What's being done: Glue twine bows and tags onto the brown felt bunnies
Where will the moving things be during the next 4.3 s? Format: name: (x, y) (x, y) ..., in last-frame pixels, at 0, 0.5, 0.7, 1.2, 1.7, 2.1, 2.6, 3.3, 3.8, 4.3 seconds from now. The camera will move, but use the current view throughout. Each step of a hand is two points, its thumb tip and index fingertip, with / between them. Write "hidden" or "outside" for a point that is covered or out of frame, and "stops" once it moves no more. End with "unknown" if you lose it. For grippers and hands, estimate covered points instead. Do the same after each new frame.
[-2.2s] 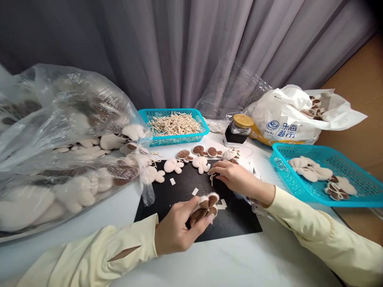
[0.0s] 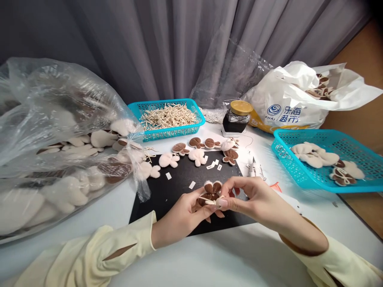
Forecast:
brown felt bunny: (211, 195) (212, 197) (211, 197) (212, 199) (212, 202) (213, 204) (211, 204) (210, 210) (210, 207) (208, 191)
twine bow: (211, 201) (211, 196) (210, 196) (211, 195) (210, 197) (210, 198) (210, 197) (210, 203) (210, 199) (207, 188)
left hand: (220, 204)/(225, 198) (221, 205)/(225, 199) (220, 206)/(224, 200) (219, 206)/(228, 208) (212, 198)/(220, 210) (212, 200)/(215, 215) (208, 199)/(209, 212) (214, 202)/(212, 219) (212, 197)/(213, 213) (213, 200)/(216, 200)
right hand: (215, 201)/(222, 205) (214, 198)/(225, 201) (216, 194)/(224, 199) (217, 192)/(226, 198) (216, 194)/(223, 200) (215, 195)/(222, 201) (222, 193)/(221, 195) (237, 186)/(225, 195) (227, 193)/(221, 197) (245, 206)/(244, 209)

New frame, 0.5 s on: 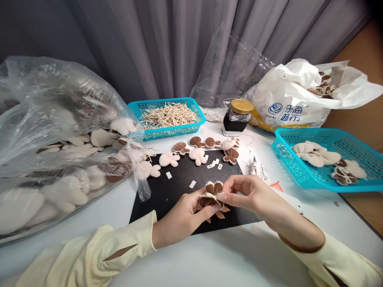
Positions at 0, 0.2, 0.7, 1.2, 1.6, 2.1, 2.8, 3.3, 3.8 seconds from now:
brown felt bunny: (212, 196) (212, 196) (213, 198) (213, 201) (214, 204) (212, 204) (211, 210) (210, 206) (209, 191)
twine bow: (212, 196) (211, 195) (212, 195) (211, 197) (210, 198) (211, 197) (211, 203) (210, 199) (207, 187)
left hand: (221, 205)/(226, 199) (221, 205)/(225, 200) (219, 205)/(229, 208) (213, 197)/(221, 209) (213, 199)/(216, 214) (208, 198)/(209, 211) (214, 201)/(213, 218) (213, 197)/(213, 213) (213, 199)/(216, 200)
right hand: (215, 197)/(226, 200) (216, 194)/(225, 199) (218, 192)/(227, 197) (216, 193)/(224, 200) (215, 194)/(223, 201) (222, 193)/(222, 194) (238, 186)/(225, 194) (228, 193)/(222, 196) (246, 206)/(245, 209)

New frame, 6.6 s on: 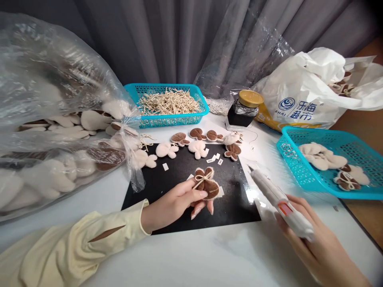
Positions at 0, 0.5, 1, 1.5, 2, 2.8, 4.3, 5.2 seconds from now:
white hot glue gun: (281, 204) (262, 194) (259, 169) stops
brown felt bunny: (206, 184) (205, 189) (200, 188) (201, 183) (201, 178) (202, 180) (208, 181) (210, 183)
small white tag: (218, 156) (218, 156) (217, 169) (217, 186) (211, 183) (211, 185) (214, 192) (216, 193)
left hand: (207, 192)/(216, 195) (208, 196)/(215, 198) (203, 194)/(212, 198) (205, 189)/(214, 190) (208, 184)/(214, 180) (210, 186)/(215, 184) (212, 190)/(215, 194) (214, 196)/(217, 196)
right hand: (279, 221)/(270, 203) (256, 177)/(252, 170) (220, 158)/(218, 165) (221, 185)/(222, 190) (218, 183)/(221, 189) (218, 185)/(221, 190) (218, 191)/(220, 195) (220, 192)/(221, 197)

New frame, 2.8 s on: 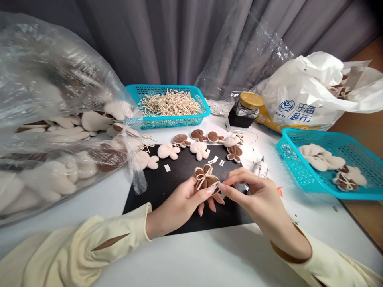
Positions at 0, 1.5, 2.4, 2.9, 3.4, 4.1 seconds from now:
brown felt bunny: (206, 180) (213, 181) (214, 184) hidden hidden (354, 194)
brown felt bunny: (234, 153) (234, 153) (234, 153) (234, 153) (234, 153) (217, 212)
twine bow: (205, 176) (208, 181) (210, 182) hidden hidden hidden
small white tag: (215, 186) (219, 193) (220, 194) hidden hidden hidden
left hand: (214, 186)/(218, 185) (216, 190)/(219, 194) (218, 197)/(220, 197) (225, 212)/(224, 198) (221, 206)/(204, 236) (215, 196)/(227, 212)

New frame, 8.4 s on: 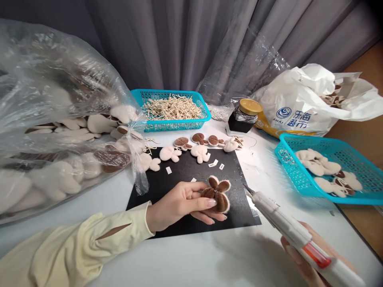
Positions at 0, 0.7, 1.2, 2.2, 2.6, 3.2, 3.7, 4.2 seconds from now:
white hot glue gun: (293, 233) (259, 178) stops
brown felt bunny: (218, 195) (217, 215) (208, 240) (211, 241) (209, 197) (215, 200) stops
twine bow: (150, 149) (150, 149) (161, 156) (185, 169) (231, 185) (216, 203) (218, 199) (217, 198)
left hand: (216, 203)/(223, 197) (219, 226)/(233, 210) (202, 257)/(221, 240) (209, 254)/(226, 245) (214, 205)/(221, 198) (218, 209)/(222, 202) (217, 209)/(221, 201) (218, 204)/(220, 199)
right hand: (292, 256)/(280, 228) (277, 206)/(263, 186) unknown

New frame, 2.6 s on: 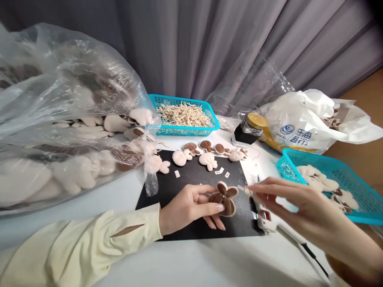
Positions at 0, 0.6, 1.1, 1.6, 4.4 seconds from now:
brown felt bunny: (223, 199) (228, 204) (229, 202) (229, 202) (235, 194)
twine bow: (244, 190) (229, 206) (231, 203) (229, 202) (235, 188)
left hand: (228, 208)/(232, 202) (229, 213)/(231, 207) (228, 212)/(231, 206) (228, 208)/(230, 203) (213, 164)/(214, 169)
right hand: (258, 198)/(248, 198) (243, 206)/(236, 210) (241, 203)/(240, 203) (241, 203)/(239, 204) (245, 192)/(244, 196)

